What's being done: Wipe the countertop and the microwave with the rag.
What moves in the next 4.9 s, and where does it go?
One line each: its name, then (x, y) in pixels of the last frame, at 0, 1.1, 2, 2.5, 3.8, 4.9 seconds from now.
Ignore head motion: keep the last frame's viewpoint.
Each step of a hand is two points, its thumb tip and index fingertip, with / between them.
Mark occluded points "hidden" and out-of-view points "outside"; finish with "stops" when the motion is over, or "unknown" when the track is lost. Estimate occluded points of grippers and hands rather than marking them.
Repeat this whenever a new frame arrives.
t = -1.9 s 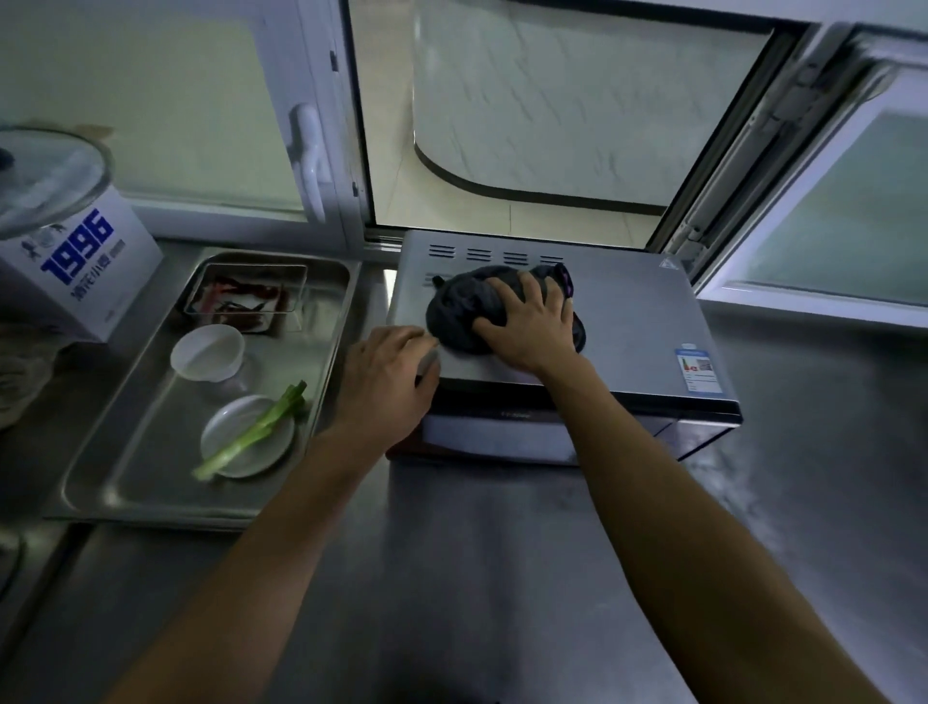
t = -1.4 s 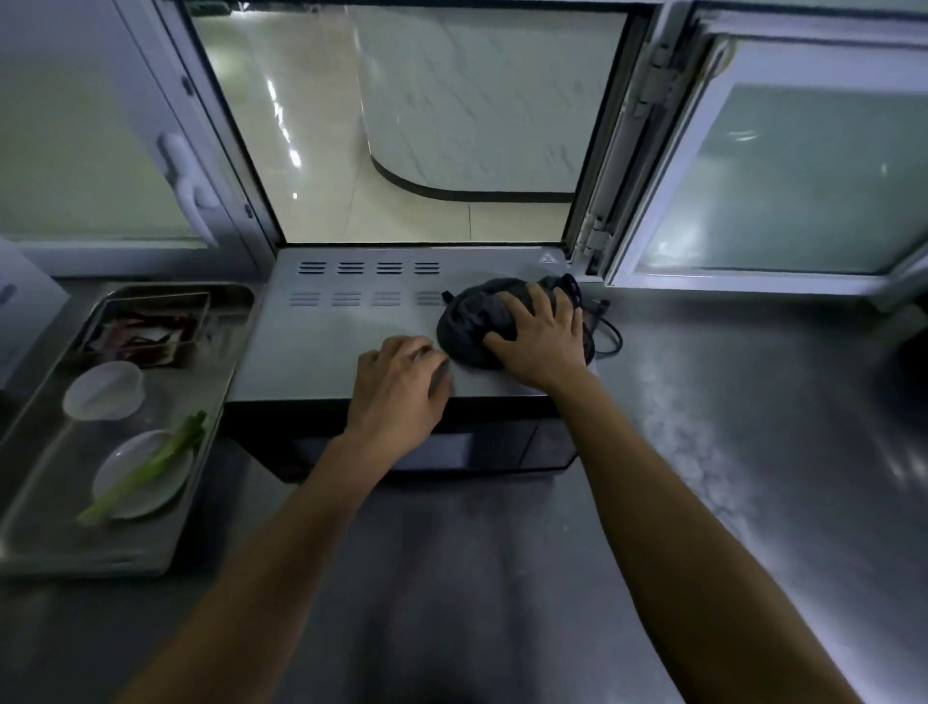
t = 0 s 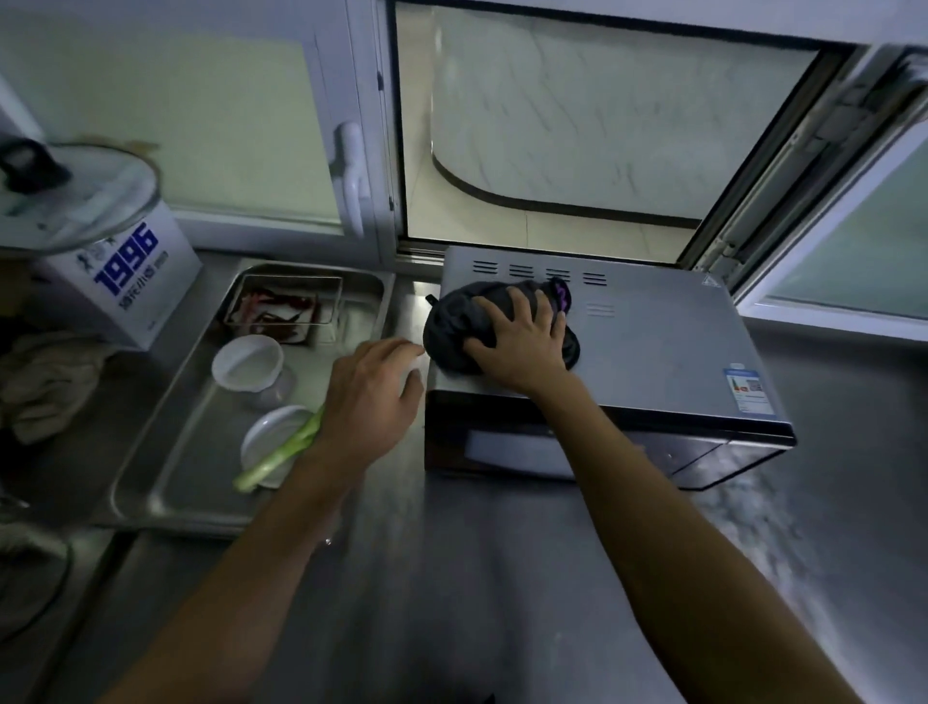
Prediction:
dark gray rag: (496, 324) (723, 365) (714, 422) (647, 430) (612, 440) (605, 456)
left hand: (411, 375)/(416, 352) (645, 381)/(637, 369) (569, 426)/(577, 404) (565, 426)/(568, 398) (517, 408)/(537, 395) (572, 430)/(591, 408)
right hand: (468, 340)/(481, 295) (711, 376)/(727, 338) (672, 444)/(715, 418) (607, 451)/(671, 444) (575, 447)/(626, 450) (568, 459)/(616, 462)

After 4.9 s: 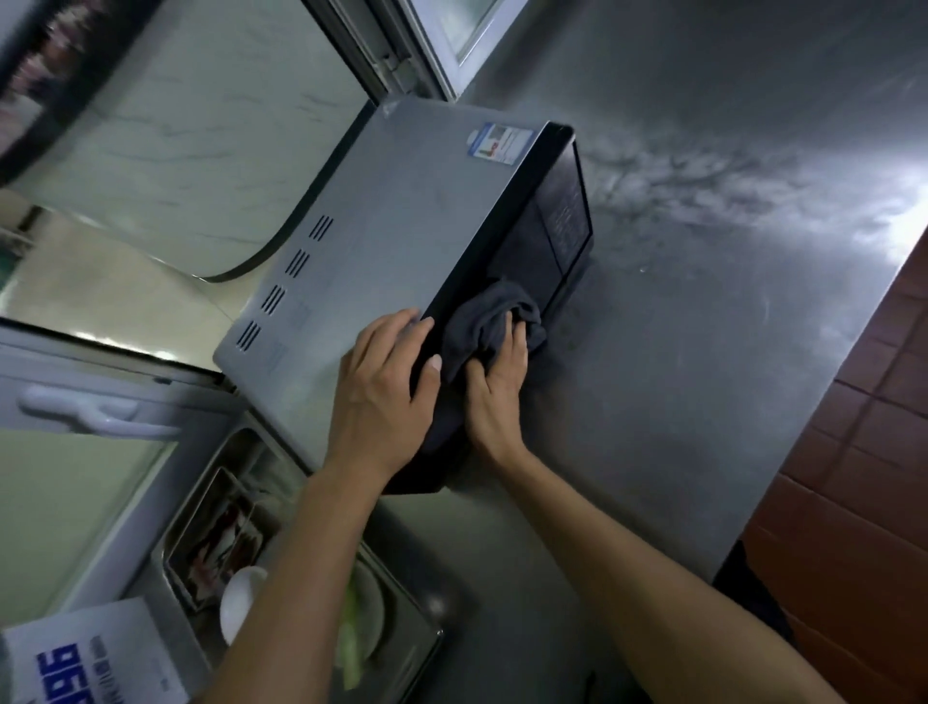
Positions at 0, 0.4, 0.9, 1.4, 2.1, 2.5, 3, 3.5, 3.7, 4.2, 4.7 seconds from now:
dark gray rag: (492, 322) (574, 192) (543, 270) (445, 420) (527, 490) (527, 473) (493, 458) (492, 462) (490, 462) (499, 454) (553, 365)
left hand: (430, 356)/(423, 320) (519, 259)/(510, 225) (481, 327)/(470, 292) (400, 467)/(386, 422) (501, 558)/(490, 522) (558, 538)/(530, 500) (516, 500)/(483, 473) (531, 519)/(493, 487) (521, 513)/(482, 477) (523, 505)/(487, 461) (581, 418)/(539, 376)
right hand: (474, 363)/(506, 313) (562, 220)/(588, 178) (528, 298)/(553, 263) (429, 453)/(451, 402) (547, 521)/(526, 474) (571, 499)/(540, 467) (516, 466)/(486, 438) (528, 470)/(497, 441) (513, 467)/(484, 437) (523, 451)/(492, 424) (583, 373)/(544, 340)

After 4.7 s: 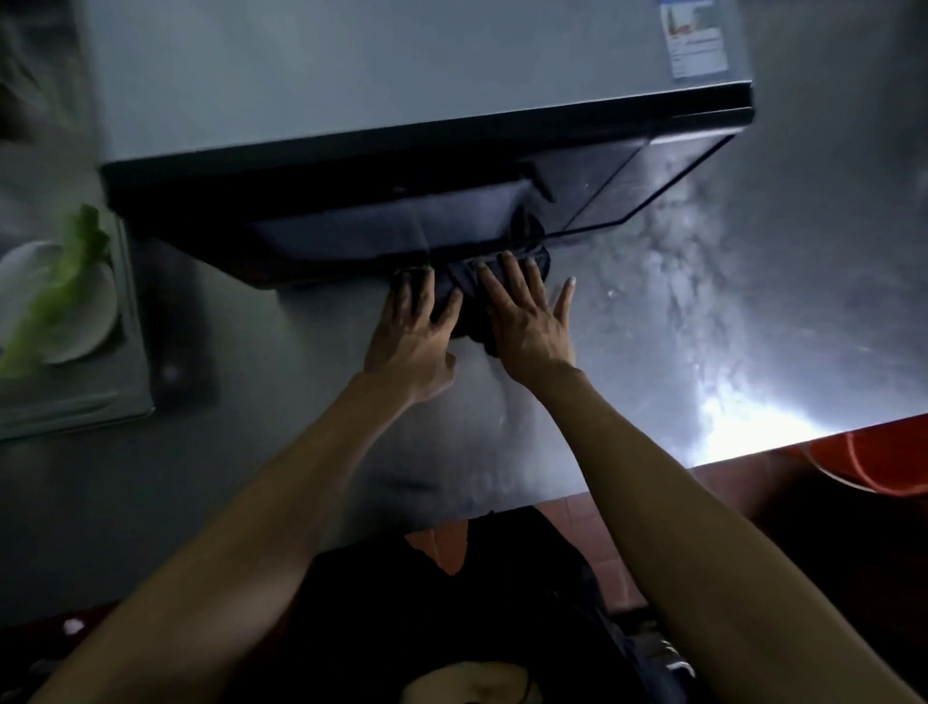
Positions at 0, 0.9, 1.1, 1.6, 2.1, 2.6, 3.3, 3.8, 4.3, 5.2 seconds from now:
dark gray rag: (473, 292) (586, 267) (535, 286) (314, 318) (281, 359) (445, 442) (572, 417) (582, 312) (603, 259) (760, 379)
left hand: (447, 353)/(452, 287) (567, 327)/(570, 270) (513, 346)/(517, 291) (298, 381)/(295, 326) (269, 425)/(268, 377) (431, 515)/(433, 469) (550, 480)/(551, 422) (565, 368)/(562, 317) (590, 317)/(582, 263) (745, 440)/(744, 394)
right hand: (487, 322)/(488, 264) (598, 306)/(601, 252) (546, 323)/(548, 270) (345, 347)/(328, 292) (320, 400)/(295, 345) (475, 482)/(456, 433) (590, 451)/(583, 401) (591, 355)/(594, 295) (607, 306)/(605, 241) (772, 413)/(763, 367)

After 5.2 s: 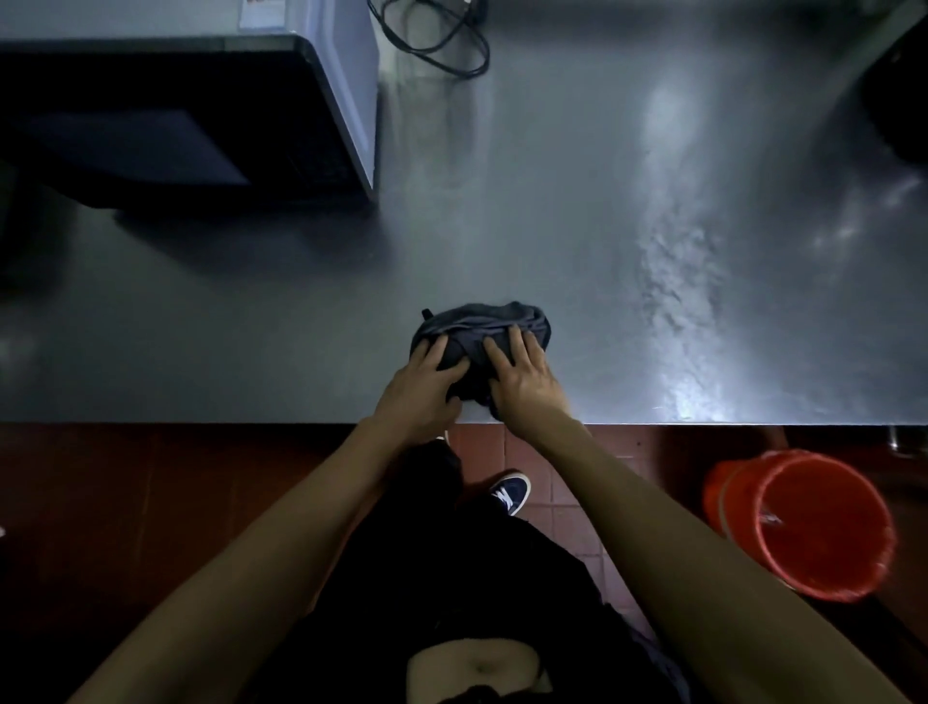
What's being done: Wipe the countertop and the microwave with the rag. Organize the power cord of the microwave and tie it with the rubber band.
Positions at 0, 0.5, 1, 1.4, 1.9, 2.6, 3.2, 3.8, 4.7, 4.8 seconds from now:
dark gray rag: (478, 345) (484, 340) (510, 353) (593, 353) (829, 353) (886, 354) (892, 362) stops
left hand: (453, 400)/(470, 361) (452, 384)/(446, 338) (472, 365)/(483, 331) (586, 351)/(597, 326) (857, 356)/(894, 330) (919, 343)/(916, 325) (644, 294)/(626, 265) (430, 332)/(420, 300) (440, 152)/(429, 131) (443, 131)/(433, 109)
right hand: (494, 384)/(493, 339) (462, 376)/(470, 319) (510, 392)/(507, 336) (615, 381)/(613, 334) (891, 390)/(907, 346) outside (721, 306)/(706, 282) (529, 320)/(519, 298) (502, 166)/(498, 151) (498, 144)/(495, 128)

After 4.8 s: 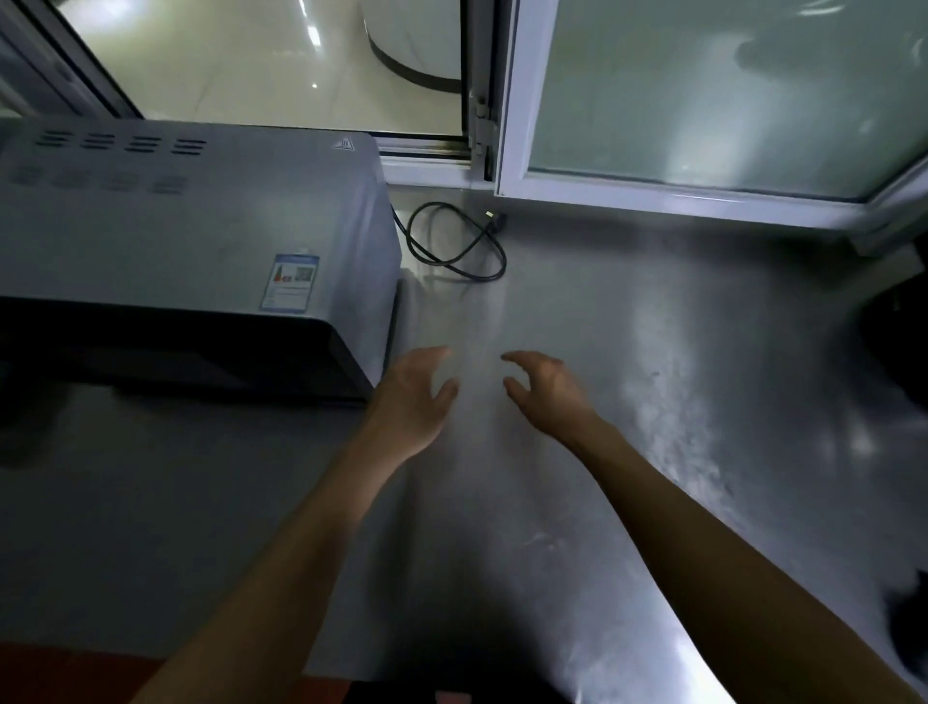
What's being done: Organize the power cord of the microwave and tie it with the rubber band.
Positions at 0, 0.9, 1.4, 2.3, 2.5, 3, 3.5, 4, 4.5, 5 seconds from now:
black microwave power cord: (454, 242) (444, 237) (460, 265) (537, 266) (535, 269) (528, 258) (598, 207) (608, 210) (584, 220) (531, 237)
left hand: (453, 379)/(446, 348) (455, 310)/(445, 287) (441, 268)/(460, 275) (502, 310)/(525, 309) (484, 323)/(508, 324) (454, 301)/(477, 295) (509, 228)/(522, 219) (533, 259)/(534, 255) (515, 264)/(509, 263) (497, 255)/(489, 252)
right hand: (508, 379)/(506, 357) (468, 277)/(457, 264) (499, 293)/(496, 289) (571, 337)/(587, 303) (540, 319)/(568, 281) (566, 299)/(561, 294) (660, 269)/(655, 255) (675, 241)/(672, 226) (549, 301)/(554, 214) (526, 250)/(557, 219)

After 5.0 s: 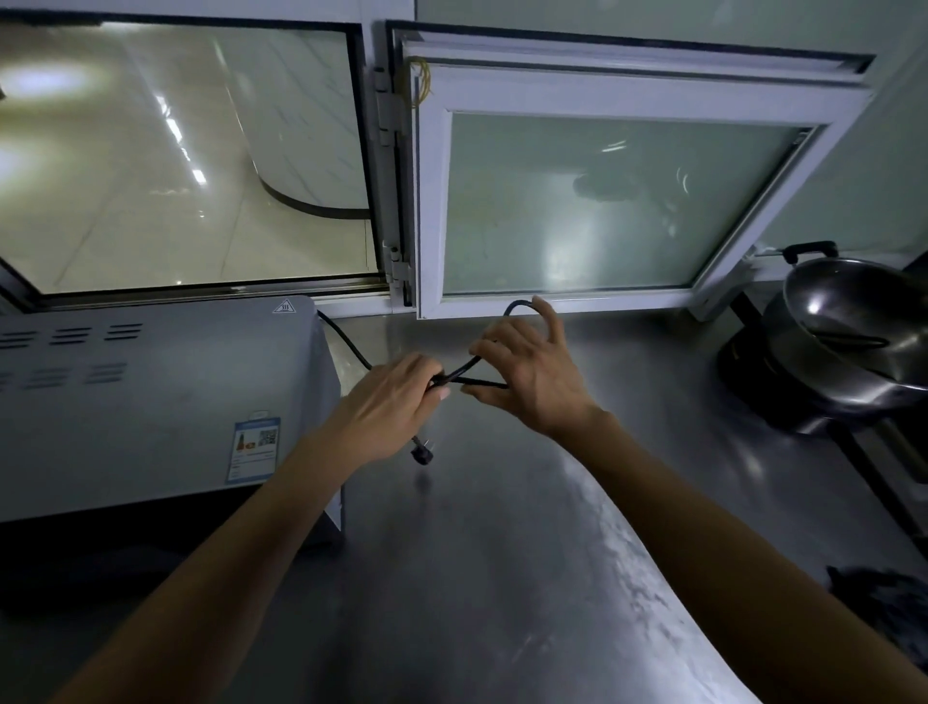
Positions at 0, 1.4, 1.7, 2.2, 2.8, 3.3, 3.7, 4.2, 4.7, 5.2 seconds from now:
black microwave power cord: (467, 366) (451, 347) (443, 344) (440, 338) (432, 316) (429, 312) (434, 311) (438, 311) (443, 322) (428, 317)
left hand: (444, 387)/(436, 385) (422, 344)/(417, 355) (428, 339)/(420, 351) (406, 345)/(403, 322) (437, 347)/(422, 324) (427, 345)/(420, 331) (417, 324)/(417, 338) (437, 344)/(409, 337) (432, 350)/(425, 345) (424, 346)/(423, 350)
right hand: (467, 380)/(485, 350) (473, 356)/(461, 318) (452, 348)/(459, 336) (469, 321)/(478, 332) (464, 281)/(460, 301) (462, 283)/(452, 300) (466, 289)/(457, 299) (444, 311)/(450, 314) (476, 298)/(468, 304) (464, 289)/(449, 288)

